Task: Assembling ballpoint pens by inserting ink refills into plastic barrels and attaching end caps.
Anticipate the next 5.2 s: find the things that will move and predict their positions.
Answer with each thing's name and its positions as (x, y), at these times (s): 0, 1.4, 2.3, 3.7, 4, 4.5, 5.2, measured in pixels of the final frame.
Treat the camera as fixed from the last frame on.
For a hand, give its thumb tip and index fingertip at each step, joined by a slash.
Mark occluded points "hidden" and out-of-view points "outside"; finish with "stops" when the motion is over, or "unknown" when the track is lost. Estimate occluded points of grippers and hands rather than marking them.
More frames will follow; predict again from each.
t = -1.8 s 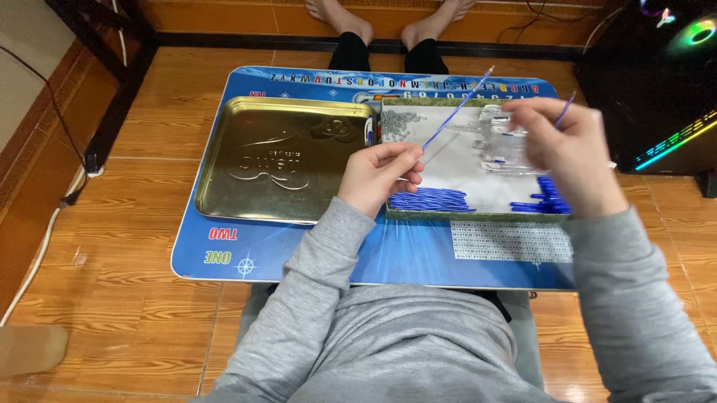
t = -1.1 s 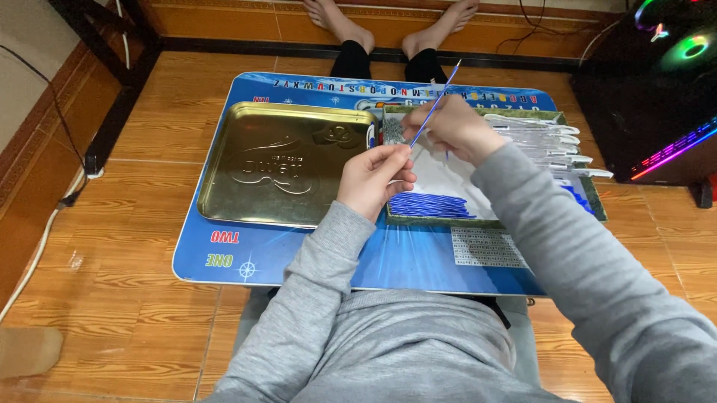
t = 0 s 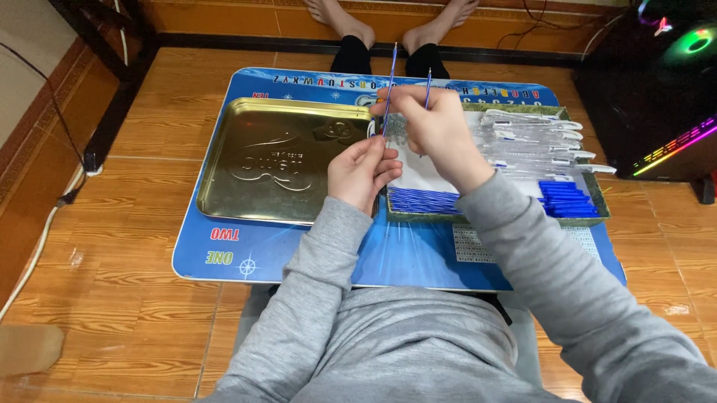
blue ink refill: (427, 105) (442, 177) (445, 177) (493, 128) (468, 138) (471, 128) (542, 123)
clear pen barrel with white clip: (371, 130) (371, 130) (370, 137) (417, 127) (417, 131) (432, 136) (454, 148)
blue pen end cap: hidden hidden hidden (420, 66) (405, 70) (440, 86) (495, 110)
left hand: (378, 140)/(382, 140) (374, 163)/(376, 152) (367, 164)/(364, 150) (409, 124)/(411, 110) (412, 126)/(409, 112) (428, 139)/(425, 122) (447, 170)/(448, 147)
right hand: (400, 100)/(380, 92) (425, 194)/(423, 190) (429, 185)/(427, 189) (501, 110)/(460, 114) (466, 128)/(439, 128) (489, 110)/(442, 115) (517, 103)/(500, 95)

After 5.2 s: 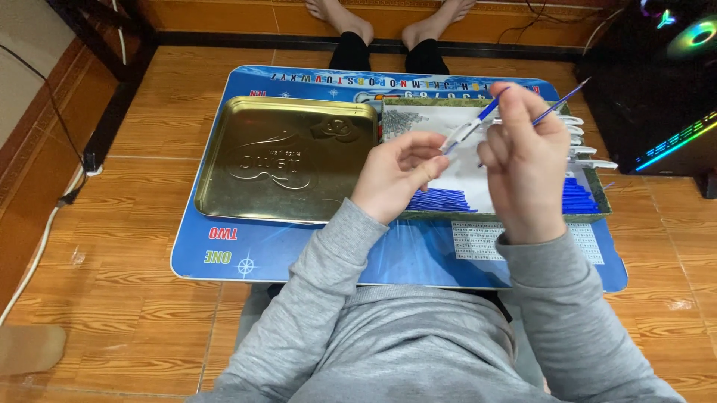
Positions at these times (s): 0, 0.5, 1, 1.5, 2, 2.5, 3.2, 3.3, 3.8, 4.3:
blue ink refill: (538, 119) (585, 166) (597, 188) (598, 195) (545, 183) (486, 164) (476, 133) (489, 130) (631, 14) (574, 141)
clear pen barrel with white clip: (448, 146) (422, 150) (420, 150) (417, 151) (415, 156) (422, 144) (456, 104) (464, 97) outside (545, 140)
blue pen end cap: (491, 106) (533, 157) (560, 189) (562, 200) hidden hidden hidden hidden hidden hidden
blue ink refill: hidden hidden hidden hidden hidden (427, 147) (436, 115) (434, 119) (427, 140) (405, 136)
small metal spring: hidden hidden hidden hidden hidden hidden hidden hidden (450, 103) (417, 102)
left hand: (443, 168)/(445, 145) (423, 149)/(433, 136) (420, 148)/(431, 139) (417, 146)/(427, 134) (418, 137)/(420, 113) (381, 116)/(378, 107) (401, 131)/(402, 129) (410, 133)/(409, 131) (422, 146)/(433, 135) (404, 140)/(412, 126)
right hand: (512, 99)/(496, 91) (548, 163)/(550, 153) (573, 198)/(568, 189) (571, 206)/(570, 198) (515, 182)/(500, 181) (446, 167)/(448, 146) (458, 116)/(439, 143) (464, 114)/(446, 132) outside (557, 150)/(556, 134)

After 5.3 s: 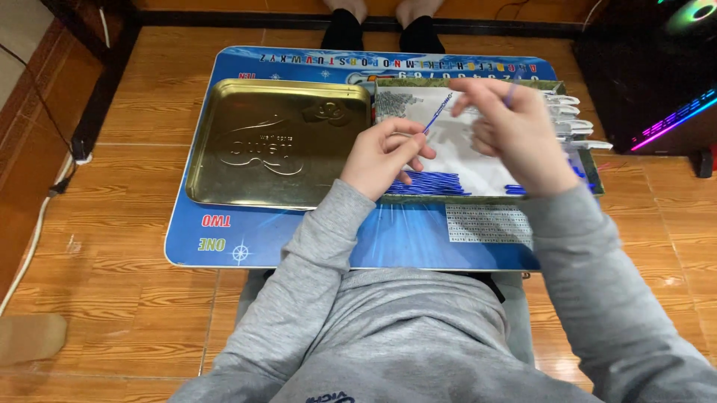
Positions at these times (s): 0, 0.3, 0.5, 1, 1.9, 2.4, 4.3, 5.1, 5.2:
blue ink refill: (509, 98) (461, 86) (463, 65) (409, 73) (460, 128) (441, 147) hidden hidden hidden
blue ink refill: (423, 134) (403, 127) (403, 135) (406, 143) hidden hidden hidden hidden hidden
small metal spring: (446, 101) (415, 94) hidden hidden hidden hidden hidden hidden hidden
left hand: (420, 142)/(424, 132) (403, 131)/(406, 121) (402, 138)/(403, 132) (404, 150)/(406, 152) (422, 165)/(418, 169) (419, 165)/(409, 165) (344, 135)/(353, 114) stops
right hand: (472, 87)/(449, 83) (426, 87)/(413, 81) (427, 64)/(416, 59) (382, 93)/(380, 92) (450, 141)/(443, 133) (430, 160)/(424, 150) outside (545, 135)/(547, 121) (545, 135)/(546, 120)

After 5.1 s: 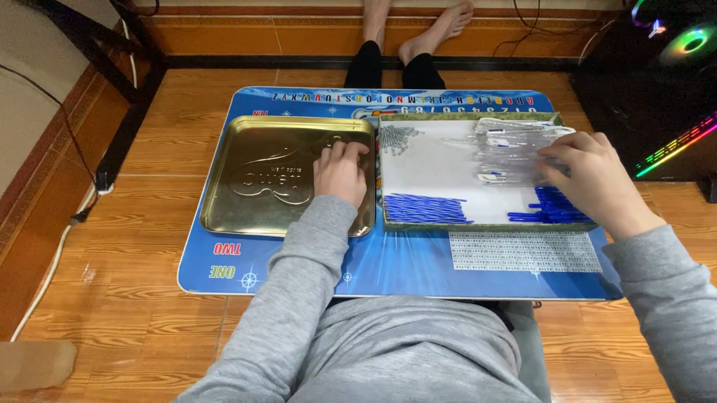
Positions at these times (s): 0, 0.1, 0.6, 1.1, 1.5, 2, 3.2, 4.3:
clear pen barrel with white clip: (531, 159) (531, 160) (525, 148) (467, 114) (359, 116) (372, 140) (374, 145) (377, 151)
left hand: (352, 173)/(361, 153) (352, 173)/(362, 153) (349, 170)/(363, 152) (424, 140)/(423, 120) (356, 95)/(358, 90) (383, 142)/(380, 131) (384, 150)/(381, 140) (393, 147)/(397, 133)
right hand: (544, 169)/(546, 156) (544, 169)/(544, 155) (533, 151)/(537, 143) (474, 113)/(474, 106) (437, 158)/(432, 144) (422, 168)/(424, 157) (399, 169)/(399, 158) (411, 135)/(410, 133)

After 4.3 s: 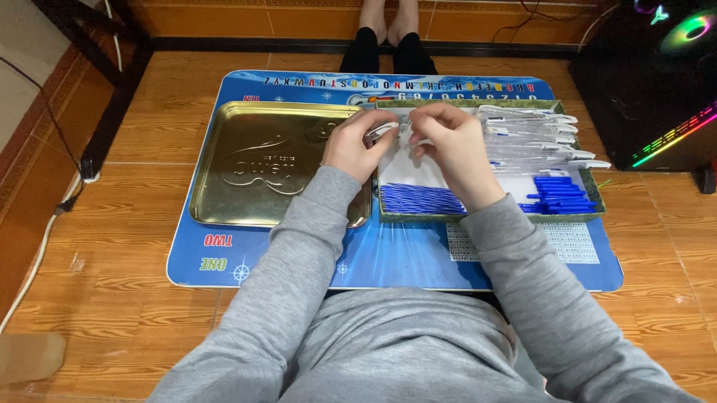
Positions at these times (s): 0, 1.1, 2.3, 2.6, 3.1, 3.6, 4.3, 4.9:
blue ink refill: hidden hidden hidden (430, 191) (451, 143) (455, 136) (461, 110) (374, 136)
left hand: (393, 130)/(398, 114) (398, 126)/(400, 116) (399, 127)/(404, 119) (403, 131)/(407, 122) (408, 137)/(411, 130) (408, 136)/(410, 128) (406, 131)/(407, 125) (402, 127)/(402, 120)
right hand: (413, 116)/(411, 114) (413, 106)/(408, 104) (430, 201)/(432, 196) (431, 198)/(432, 194) (461, 149)/(453, 144) (462, 133)/(456, 133) (456, 110)/(452, 107) (453, 171)/(455, 161)

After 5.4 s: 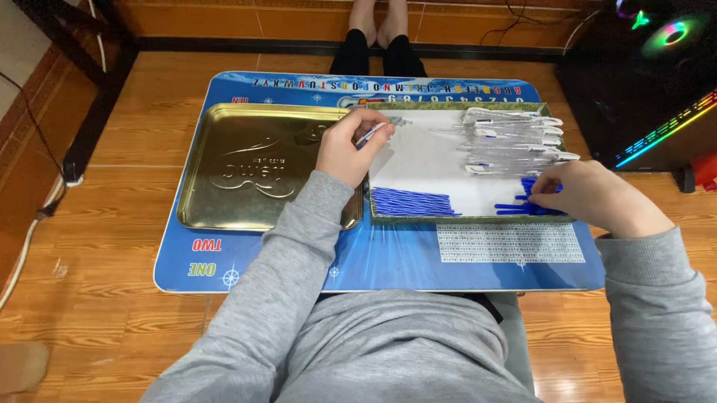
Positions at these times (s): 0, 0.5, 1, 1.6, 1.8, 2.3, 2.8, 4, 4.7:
clear pen barrel with white clip: (365, 138) (367, 139) (373, 142) (383, 147) (386, 147) (389, 148) (386, 137) (330, 136) (353, 143)
blue pen end cap: hidden (538, 195) (509, 151) (440, 117) (437, 120) (422, 119) (408, 119) (343, 116) (357, 131)
left hand: (390, 132)/(386, 125) (391, 135)/(386, 127) (401, 133)/(400, 122) (413, 136)/(418, 128) (414, 139)/(416, 128) (419, 143)/(417, 135) (402, 133)/(401, 117) (333, 147)/(328, 125) (355, 149)/(353, 141)
right hand: (535, 200)/(538, 196) (546, 204)/(538, 194) (510, 161)/(509, 146) (449, 112)/(458, 101) (442, 119)/(451, 104) (435, 117)/(425, 132) (462, 129)/(440, 124) (449, 152)/(432, 138) (451, 167)/(429, 144)

